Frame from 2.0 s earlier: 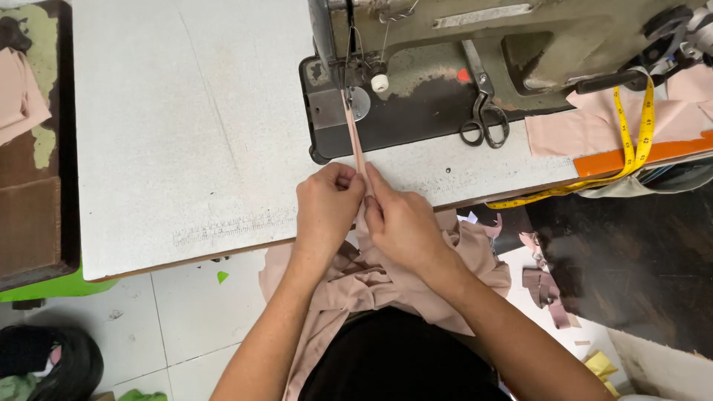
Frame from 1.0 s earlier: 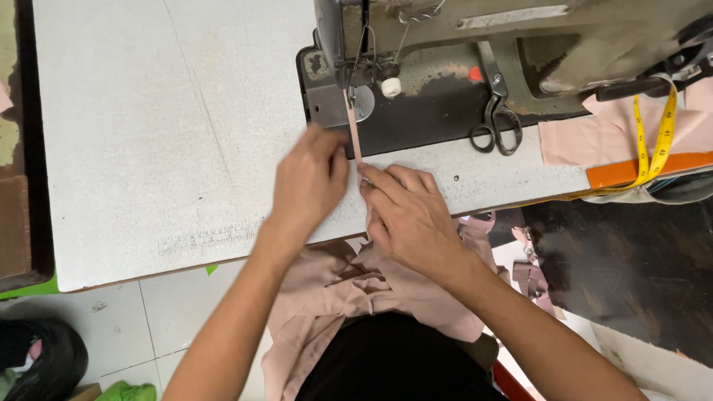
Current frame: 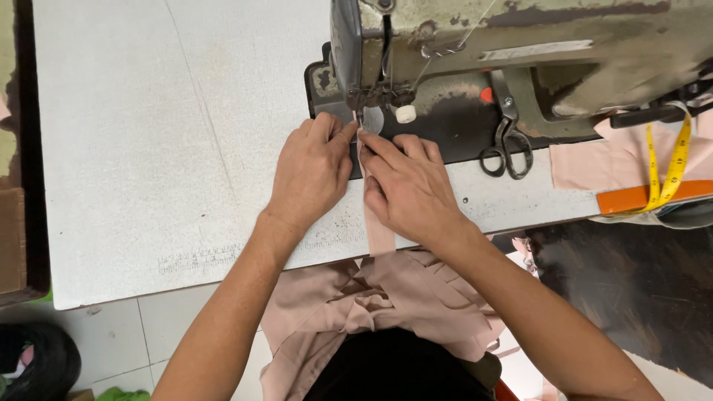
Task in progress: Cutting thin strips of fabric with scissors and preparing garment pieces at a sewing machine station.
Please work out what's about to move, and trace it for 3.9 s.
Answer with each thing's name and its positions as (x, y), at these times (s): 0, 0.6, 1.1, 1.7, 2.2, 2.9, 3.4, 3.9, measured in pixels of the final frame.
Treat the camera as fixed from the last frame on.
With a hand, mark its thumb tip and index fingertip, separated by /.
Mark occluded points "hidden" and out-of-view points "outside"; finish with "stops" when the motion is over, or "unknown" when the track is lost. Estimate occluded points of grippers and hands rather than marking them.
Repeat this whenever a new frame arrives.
thin pink fabric strip: (365, 184) (376, 189) (374, 185) (370, 185) (373, 188) (373, 182) (369, 169) (369, 164)
left hand: (346, 147)/(357, 125) (364, 197)/(371, 200) (369, 204)/(370, 204) (364, 206)/(366, 191) (366, 210)/(363, 195) (372, 217)/(378, 207) (344, 91)/(339, 80) (340, 69)/(340, 82)
right hand: (370, 178)/(361, 159) (388, 217)/(393, 181) (385, 231)/(381, 191) (383, 242)/(374, 215) (388, 241)/(376, 212) (390, 237)/(385, 227) (383, 228)/(375, 214) (382, 219)/(375, 204)

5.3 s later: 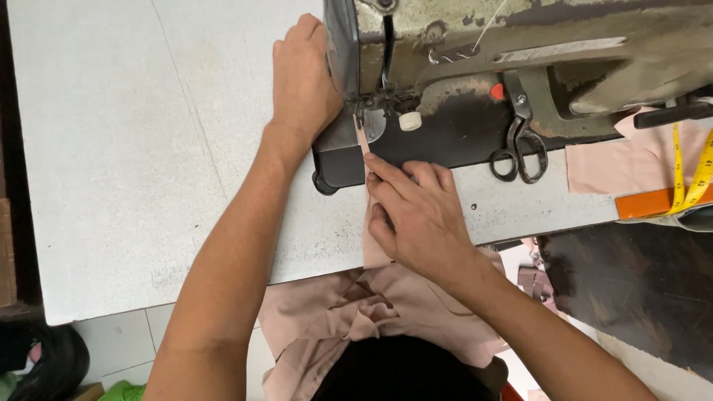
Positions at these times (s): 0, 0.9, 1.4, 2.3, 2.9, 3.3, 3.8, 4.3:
thin pink fabric strip: (367, 158) (375, 197) (375, 197) (370, 195) (367, 183) (363, 164) (359, 152) (369, 184)
left hand: (325, 63)/(330, 58) (367, 207)/(370, 211) (369, 215)/(370, 217) (367, 219)/(371, 206) (338, 153)/(347, 137) (338, 148)/(352, 131) (339, 154)/(350, 133) (361, 215)/(370, 210)
right hand: (380, 206)/(373, 191) (385, 232)/(392, 192) (388, 245)/(384, 203) (388, 248)/(376, 225) (385, 242)/(372, 223) (376, 212)/(371, 198) (369, 185)/(359, 162) (382, 231)/(387, 193)

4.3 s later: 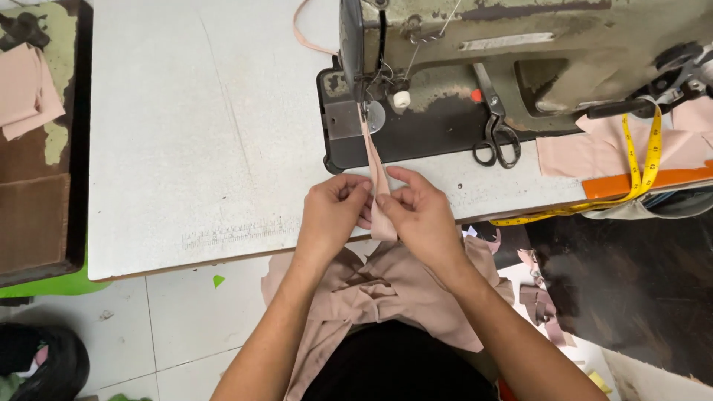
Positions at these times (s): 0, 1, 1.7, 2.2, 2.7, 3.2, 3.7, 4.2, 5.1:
thin pink fabric strip: (374, 162) (373, 159) (370, 148) (366, 135) (364, 133) (368, 142) (373, 156) (370, 151) (367, 142)
left hand: (367, 186)/(375, 185) (371, 196)/(373, 190) (352, 144)/(357, 133) (353, 137)/(360, 123) (353, 140)/(360, 123) (352, 175)/(360, 171) (376, 191)/(376, 193) (369, 192)/(371, 184) (350, 136)/(356, 121)
right hand: (385, 200)/(389, 170) (387, 218)/(380, 190) (385, 214)/(376, 198) (377, 187)/(375, 175) (370, 167)/(367, 150) (381, 171)/(383, 161) (387, 208)/(392, 176) (383, 212)/(374, 185) (385, 207)/(375, 197)

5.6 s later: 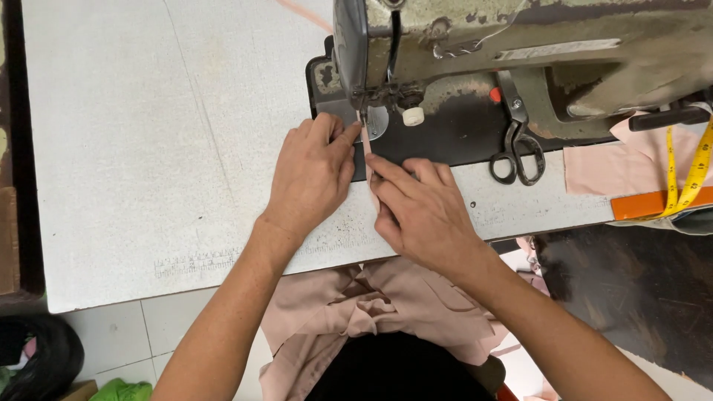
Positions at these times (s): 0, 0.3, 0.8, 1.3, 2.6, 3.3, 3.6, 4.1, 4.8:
left hand: (350, 147)/(359, 127) (349, 148)/(357, 127) (380, 178)/(381, 186) (366, 181)/(366, 178) (348, 150)/(357, 137) (360, 163)/(355, 166) (362, 164)/(358, 168) (368, 165)/(365, 168) (345, 151)/(354, 135)
right hand: (382, 203)/(373, 189) (378, 179)/(368, 168) (384, 184)/(380, 172) (377, 185)/(374, 172) (379, 201)/(368, 176) (398, 187)/(378, 157) (397, 191)/(375, 165) (398, 194)/(378, 174) (388, 188)/(372, 165)

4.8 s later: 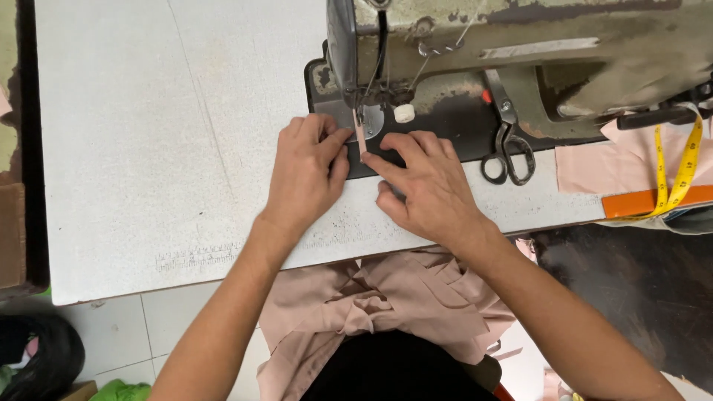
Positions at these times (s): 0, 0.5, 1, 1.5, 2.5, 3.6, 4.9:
thin pink fabric strip: (361, 136) (357, 123) (331, 2) (376, 239) (368, 245) (384, 239) (369, 238)
left hand: (341, 148)/(350, 133) (344, 143)/(352, 129) (337, 65)/(351, 62) (365, 286)/(367, 288) (361, 158)/(367, 138) (387, 270)/(377, 236) (350, 147)/(352, 134)
right hand: (383, 184)/(367, 162) (372, 160)/(361, 133) (426, 197)/(419, 165) (386, 211)/(371, 190) (383, 202)/(358, 190) (394, 220)/(376, 209) (373, 199)/(371, 199)

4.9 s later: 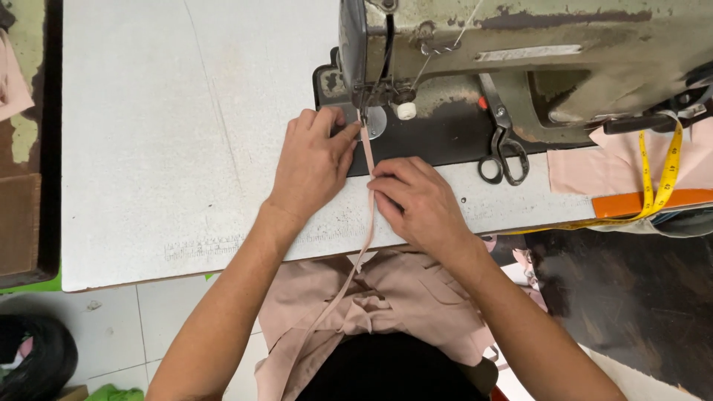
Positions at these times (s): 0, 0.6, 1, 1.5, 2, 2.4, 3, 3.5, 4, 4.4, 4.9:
thin pink fabric strip: (370, 228) (378, 225) (374, 230) (368, 222) (367, 219) (367, 215) (368, 213) (368, 211) (367, 206) (368, 200) (368, 192)
left hand: (353, 142)/(356, 129) (391, 262)/(379, 271) (347, 139)/(354, 127) (350, 139)/(359, 124) stops
right hand: (374, 190)/(373, 190) (379, 182)/(364, 179) (370, 197)/(361, 201) (369, 193)/(360, 194) stops

